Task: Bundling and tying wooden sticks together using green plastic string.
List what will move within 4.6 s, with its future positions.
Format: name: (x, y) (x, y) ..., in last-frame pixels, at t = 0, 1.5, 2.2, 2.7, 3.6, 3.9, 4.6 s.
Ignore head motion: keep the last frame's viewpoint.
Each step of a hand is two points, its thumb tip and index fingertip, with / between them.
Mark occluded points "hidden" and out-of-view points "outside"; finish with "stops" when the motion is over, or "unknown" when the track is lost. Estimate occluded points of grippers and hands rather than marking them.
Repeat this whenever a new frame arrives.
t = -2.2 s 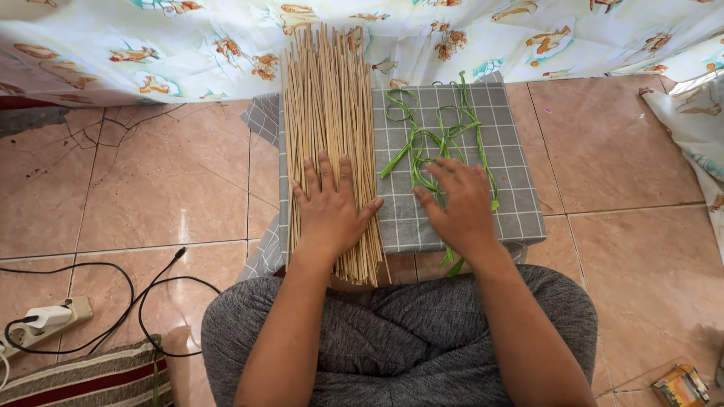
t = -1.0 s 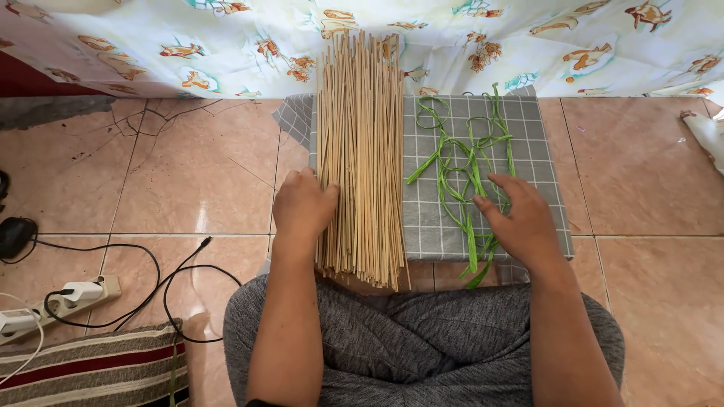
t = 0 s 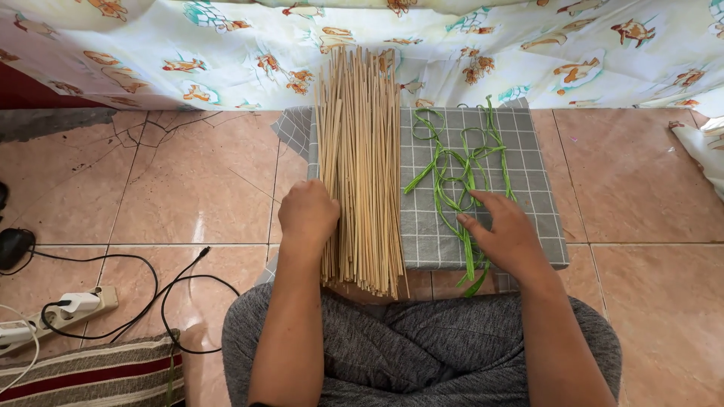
left hand: (326, 205)/(319, 205) (321, 201)/(312, 186) (333, 198)/(316, 179) (331, 193)/(315, 172) (332, 192)/(318, 165) (339, 180)/(318, 166) (343, 184)/(321, 163)

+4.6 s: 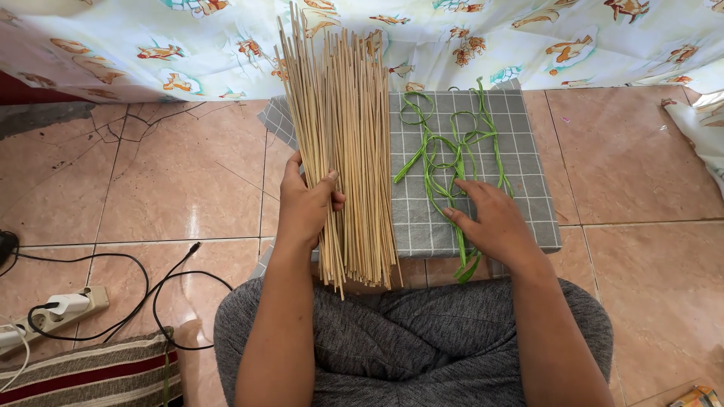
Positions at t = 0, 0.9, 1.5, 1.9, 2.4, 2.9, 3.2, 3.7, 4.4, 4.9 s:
large bundle of wooden sticks: (313, 149) (443, 149) (546, 135) (542, 138) (590, 161) (578, 169) stops
left hand: (328, 174)/(305, 154) (445, 230)/(444, 222) (457, 224)/(445, 224) (446, 219)/(434, 233) (337, 191)/(334, 176) (324, 187)/(315, 188) (322, 187)/(319, 188) (325, 186)/(318, 181) (314, 188)/(310, 187) (320, 190)/(315, 189)
right hand: (449, 210)/(457, 182) (477, 180)/(476, 163) (441, 181)/(443, 151) (423, 192)/(426, 177) (470, 172)/(469, 164) (469, 177)/(470, 171) (467, 181)/(465, 176) stops

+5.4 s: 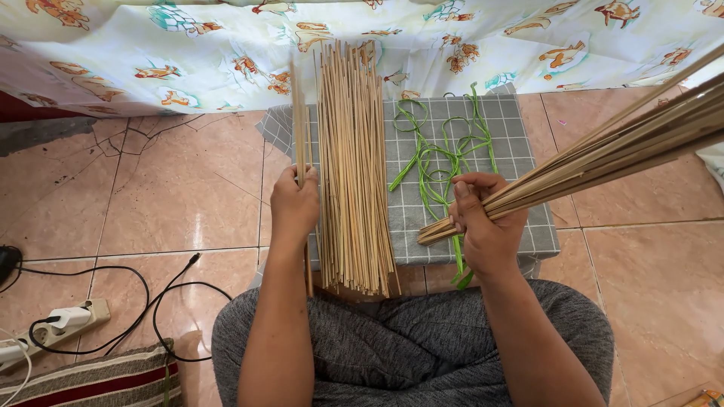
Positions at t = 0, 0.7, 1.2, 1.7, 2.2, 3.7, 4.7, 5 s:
large bundle of wooden sticks: (566, 173) (567, 157) (573, 159) (542, 147) (527, 137) (534, 143) (542, 157) (541, 158)
small bunch of wooden sticks: (301, 164) (390, 152) (452, 136) (469, 136) hidden hidden hidden hidden
left hand: (309, 174)/(311, 172) (411, 197)/(424, 186) (440, 192)/(448, 210) (437, 199)/(446, 170) (438, 238)/(438, 234) (392, 239)/(397, 210) (311, 202)/(313, 203) (311, 202)/(313, 208)
right hand: (460, 185)/(457, 180) (468, 178)/(455, 180) (469, 173)/(449, 181) (425, 187)/(421, 180) (423, 197)/(443, 166) (424, 183)/(431, 178) (428, 188)/(436, 184) (429, 187)/(436, 183)

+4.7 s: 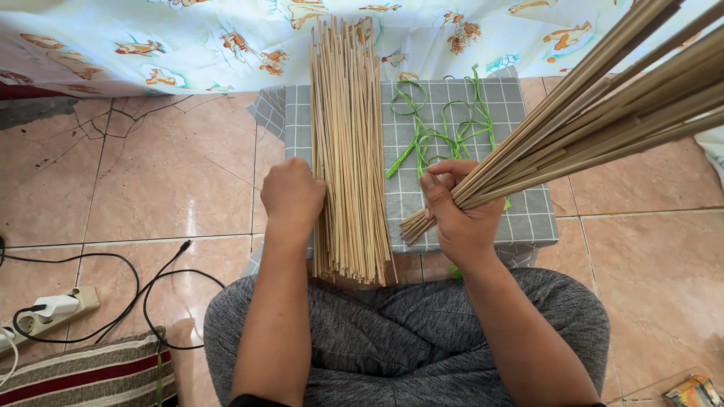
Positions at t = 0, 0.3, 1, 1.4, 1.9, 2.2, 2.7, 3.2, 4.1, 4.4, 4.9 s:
large bundle of wooden sticks: (543, 141) (542, 142) (543, 139) (562, 138) (561, 135) (564, 138) (558, 145) (555, 143) (554, 140) (546, 132) (532, 127)
few thin wooden sticks: hidden (309, 152) (298, 135) (389, 127) (430, 123) (443, 121) (469, 128) hidden hidden hidden hidden
left hand: (303, 188)/(305, 189) (303, 187)/(305, 194) (304, 155)/(300, 158) (370, 187)/(391, 196) (428, 169)/(440, 186) (432, 177)/(453, 179) (441, 188)/(460, 160) (453, 234)/(451, 150) (438, 219)/(418, 230) (433, 222)/(419, 229) (438, 219)/(426, 227)
right hand: (424, 173)/(432, 169) (425, 173)/(432, 169) (426, 170)/(435, 166) (454, 157)/(458, 154) (449, 161)/(451, 158) (454, 161)/(448, 162) (444, 170)/(437, 163) (457, 167)/(442, 178) (426, 179)/(436, 163) (421, 180)/(427, 169) (417, 181)/(423, 171)

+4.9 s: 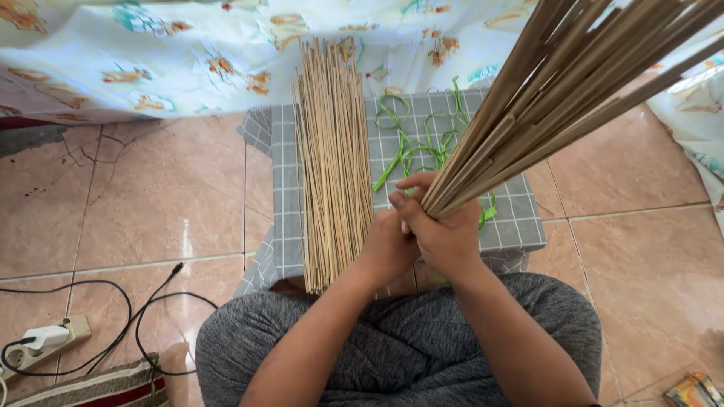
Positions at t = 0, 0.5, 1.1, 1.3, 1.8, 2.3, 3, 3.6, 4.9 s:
large bundle of wooden sticks: (503, 138) (507, 144) (522, 153) (533, 151) (520, 153) (511, 159) (506, 148) (507, 149) (524, 155)
left hand: (423, 230)/(411, 238) (425, 231)/(417, 234) (435, 235)/(416, 238) (440, 231)/(418, 242) (434, 226)/(409, 241) (434, 228)/(419, 237) (429, 232)/(412, 242) (424, 230)/(410, 241) (436, 230)/(419, 241)
right hand: (396, 195)/(401, 184) (399, 198)/(404, 190) (406, 202)/(437, 151) (419, 188)/(426, 171) (401, 196)/(408, 182) (397, 199)/(402, 185) (397, 194)/(403, 184) (399, 194)/(406, 184) (410, 186)/(417, 172)

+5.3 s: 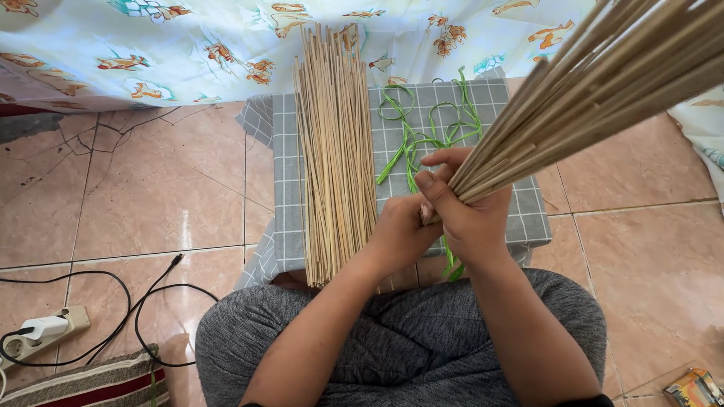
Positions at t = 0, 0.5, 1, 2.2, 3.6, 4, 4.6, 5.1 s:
large bundle of wooden sticks: (526, 133) (548, 153) (538, 151) (530, 143) stops
few thin wooden sticks: hidden hidden hidden hidden (298, 150) (289, 140) (319, 133) (417, 129)
left hand: (441, 217)/(420, 229) (460, 232)/(435, 231) (441, 222)/(420, 231) (301, 187)/(295, 176) (298, 173)/(300, 170) (294, 155)/(307, 164) (346, 174)/(382, 174) (412, 191)/(432, 197)
right hand: (421, 174)/(427, 159) (429, 174)/(432, 166) (420, 184)/(432, 168) (415, 178)/(420, 173) stops

